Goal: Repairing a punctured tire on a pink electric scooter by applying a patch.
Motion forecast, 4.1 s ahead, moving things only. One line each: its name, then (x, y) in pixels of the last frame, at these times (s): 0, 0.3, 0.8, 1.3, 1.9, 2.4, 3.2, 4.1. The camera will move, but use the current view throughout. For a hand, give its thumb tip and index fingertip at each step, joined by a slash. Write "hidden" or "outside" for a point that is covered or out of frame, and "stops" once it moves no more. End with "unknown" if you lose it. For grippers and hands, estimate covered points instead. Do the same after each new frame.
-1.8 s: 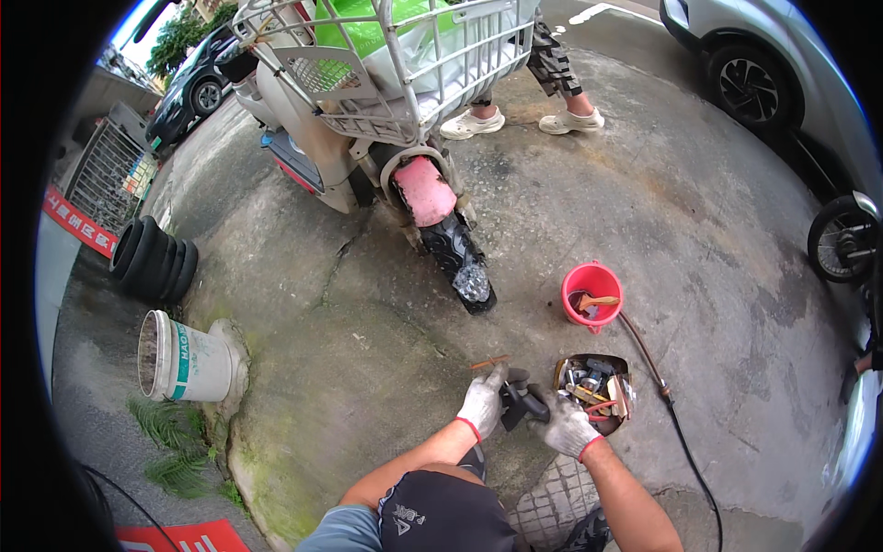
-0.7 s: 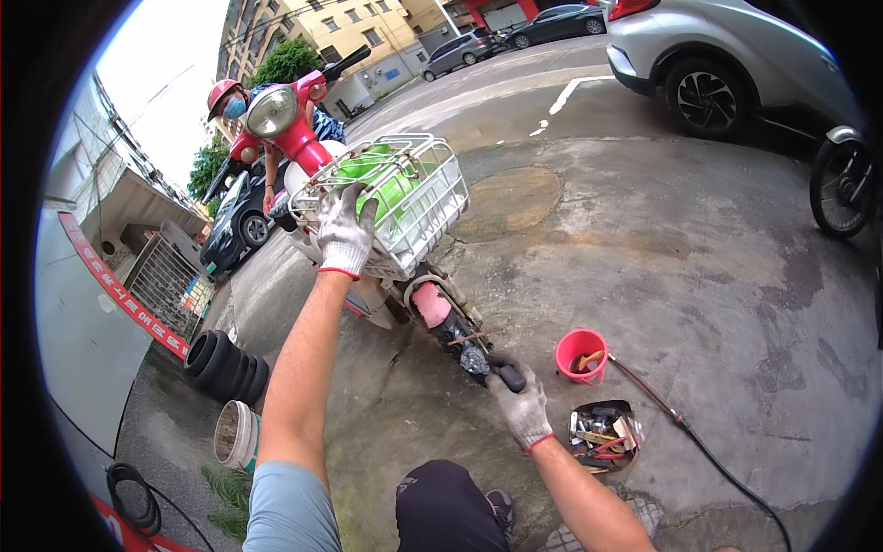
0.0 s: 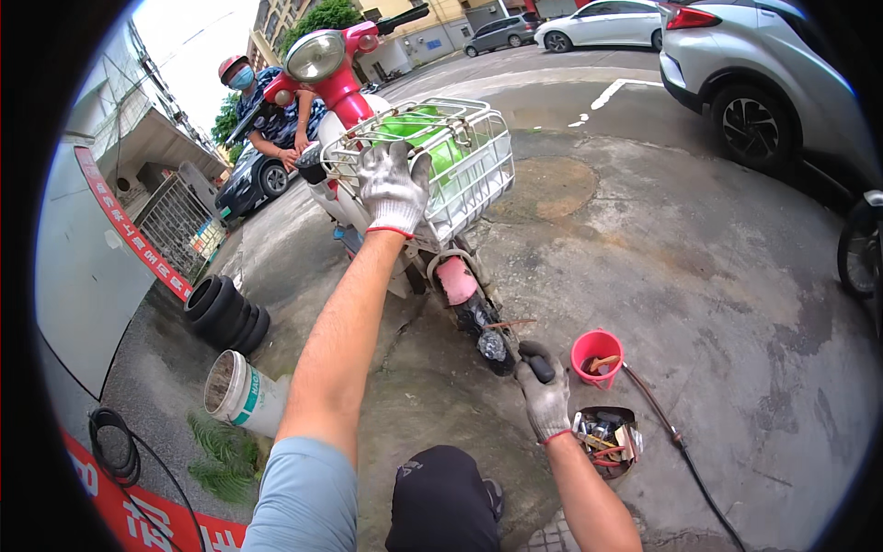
black T-handle tire plug tool with brown strip: (535, 362) (524, 361) (508, 358) (509, 357) (507, 361) (506, 363) (521, 370) hidden
left hand: (426, 157)/(403, 148) (419, 154)/(397, 145) (388, 154)/(360, 139) (408, 159)/(378, 138) (398, 165)/(369, 144) (402, 157)/(370, 141) (427, 158)/(400, 146) (419, 156)/(396, 140)
right hand: (524, 365)/(528, 349) (514, 369)/(520, 349) (500, 366)/(508, 349) (498, 368)/(509, 347) (497, 373)/(506, 351) (496, 372)/(505, 353) (512, 380)/(517, 360) unknown

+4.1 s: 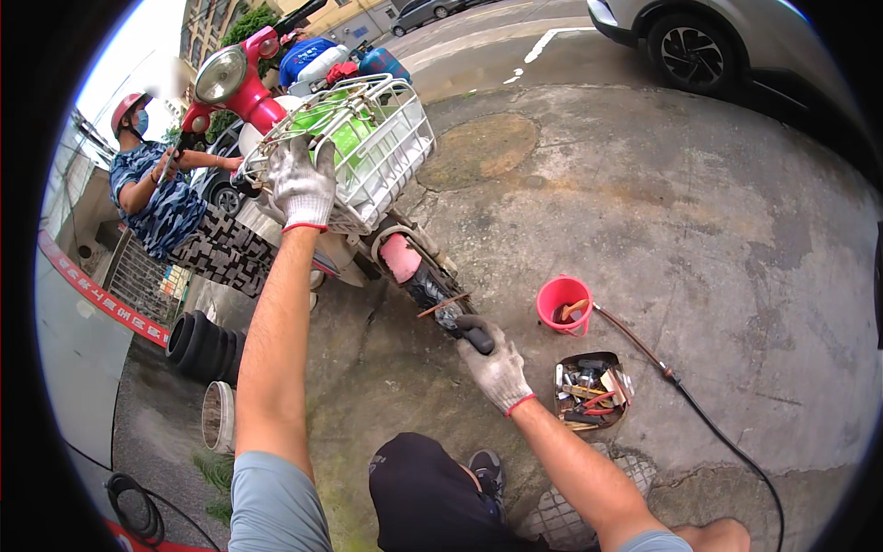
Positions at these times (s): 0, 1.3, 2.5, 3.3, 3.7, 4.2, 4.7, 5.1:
black T-handle tire plug tool with brown strip: hidden (512, 323) (507, 330) (507, 330) (509, 329) (534, 328) (534, 332) (501, 344)
left hand: (328, 144)/(303, 135) (333, 146)/(307, 134) (331, 151)/(313, 133) (330, 150)/(312, 133) (330, 152)/(310, 133) (434, 310)/(438, 283) (476, 409)/(476, 403) (437, 295)/(427, 292)

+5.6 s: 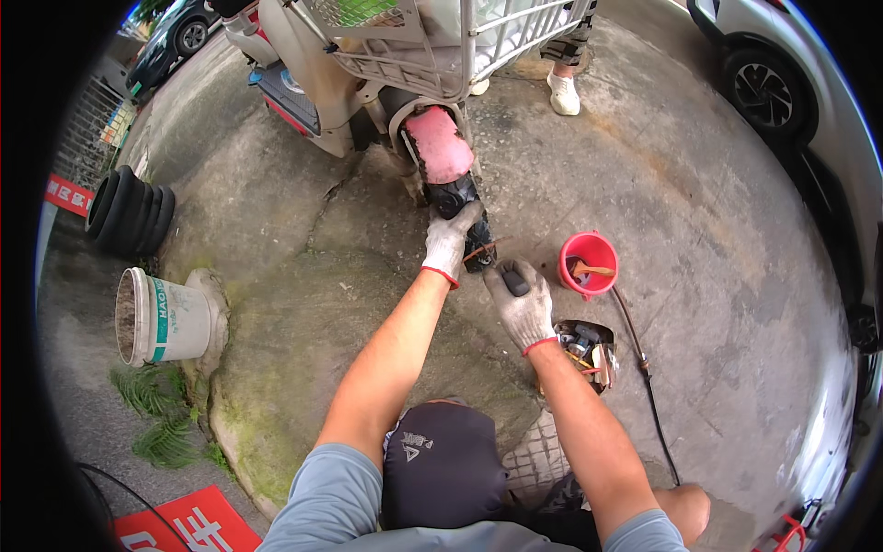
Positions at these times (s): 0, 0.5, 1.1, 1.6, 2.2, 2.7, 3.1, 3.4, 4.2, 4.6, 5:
black T-handle tire plug tool with brown strip: (510, 277) (513, 279) (504, 279) (498, 275) (494, 268) (486, 267) (483, 268) (477, 271) (467, 282) (454, 264) (461, 269)
pink electric scooter with white basket: (393, 76) (392, 77) (397, 76) (396, 68) (388, 51) (395, 68) (422, 52) (479, 53) (446, 50) (492, 24) (464, 30)
left hand: (471, 206)/(463, 204) (477, 206)/(460, 198) (485, 211)/(465, 196) (476, 208)/(463, 194) (475, 209)/(468, 202) (419, 194)/(438, 203) (457, 203)/(446, 196) (459, 203)/(449, 200) (445, 246)/(409, 257) (465, 218)/(461, 208) (459, 234)/(440, 232)
right hand: (492, 274)/(500, 273) (494, 275)/(502, 277) (488, 276)/(499, 270) (493, 273)/(497, 263) (486, 269)/(491, 255) (479, 270)/(488, 256) (481, 270)/(488, 258) (480, 272)/(486, 259) (469, 281)/(472, 277) (457, 262)/(463, 263) (463, 268)/(467, 265)

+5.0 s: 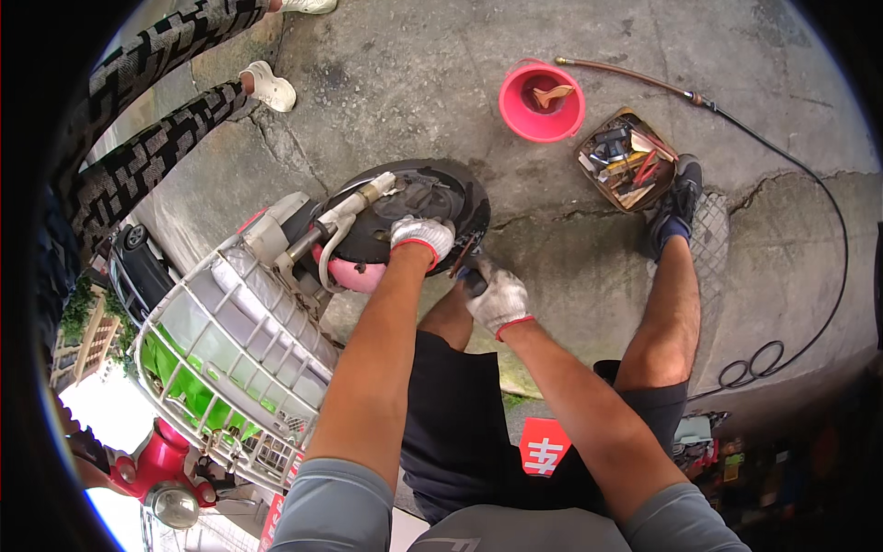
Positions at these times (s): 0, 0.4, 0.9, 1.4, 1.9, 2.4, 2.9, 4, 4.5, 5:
right hand: (471, 278)/(471, 264) (471, 277)/(473, 263) (468, 275)/(468, 265) (466, 266)/(465, 259) (473, 264)/(470, 261) (474, 270)/(474, 268) (461, 272)/(461, 263) (458, 262)/(453, 259) (457, 262)/(454, 260) (476, 250)/(469, 262)

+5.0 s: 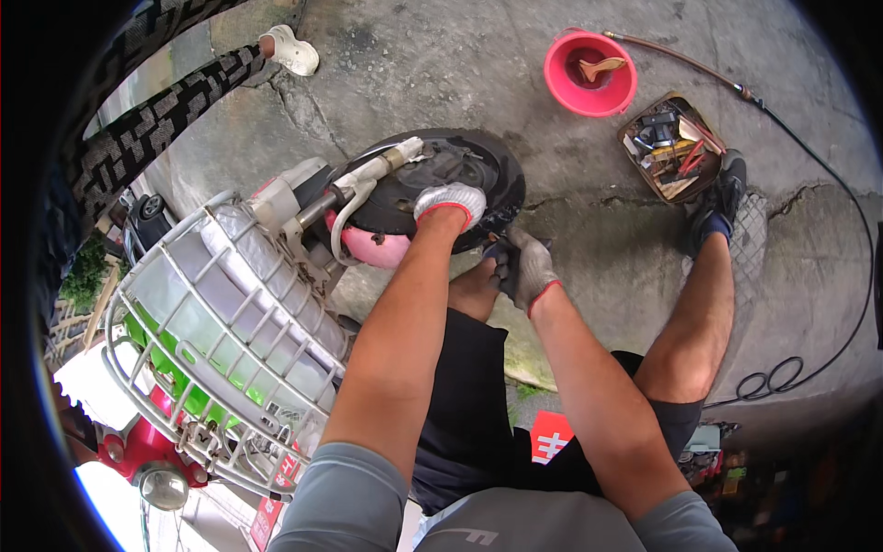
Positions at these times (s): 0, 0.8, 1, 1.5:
right hand: (509, 229)/(500, 241) (492, 232)/(487, 241) stops

